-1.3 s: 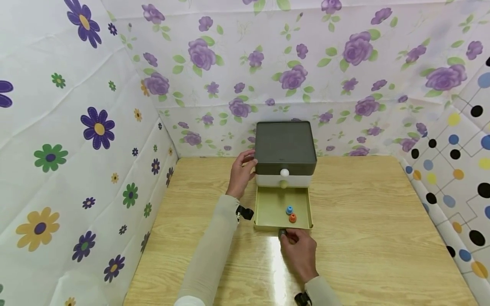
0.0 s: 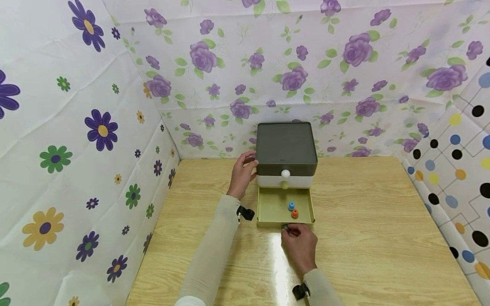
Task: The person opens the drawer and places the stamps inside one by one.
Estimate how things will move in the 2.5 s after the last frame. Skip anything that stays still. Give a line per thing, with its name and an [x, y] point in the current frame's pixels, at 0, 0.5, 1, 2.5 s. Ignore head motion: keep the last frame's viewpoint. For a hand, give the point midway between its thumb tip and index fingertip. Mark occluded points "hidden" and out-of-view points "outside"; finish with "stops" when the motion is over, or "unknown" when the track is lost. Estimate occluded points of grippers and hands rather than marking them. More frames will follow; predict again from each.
olive green drawer: [285, 207] [285, 202] [285, 199] [282, 192]
right hand: [280, 227] [281, 217] [279, 209] [279, 195]

